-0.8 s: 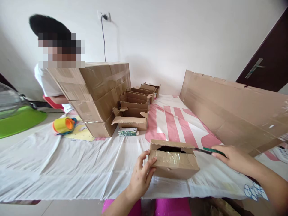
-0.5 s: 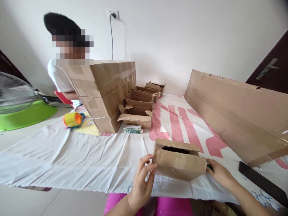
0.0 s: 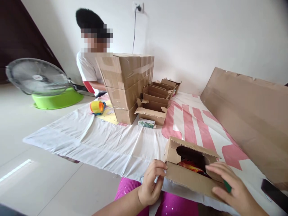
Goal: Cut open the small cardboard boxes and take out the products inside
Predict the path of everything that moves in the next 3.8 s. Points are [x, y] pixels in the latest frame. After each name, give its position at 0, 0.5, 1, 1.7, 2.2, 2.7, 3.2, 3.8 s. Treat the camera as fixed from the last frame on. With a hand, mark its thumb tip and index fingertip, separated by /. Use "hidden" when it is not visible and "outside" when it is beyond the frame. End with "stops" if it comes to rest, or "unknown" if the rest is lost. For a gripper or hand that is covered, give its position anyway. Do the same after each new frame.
small cardboard box: [191, 168] [191, 164] [191, 166] [194, 166] [198, 168] [197, 169] [195, 159] [204, 173]
left hand: [161, 175]/[167, 177] [162, 158]/[164, 153] [159, 166]/[164, 167] [174, 195]/[180, 199] [173, 181]/[181, 184] [170, 171]/[180, 168] [164, 167]/[173, 151] [175, 184]/[178, 166]
right hand: [213, 181]/[209, 168] [201, 183]/[201, 173] [205, 191]/[204, 175] [256, 195]/[256, 209] unknown

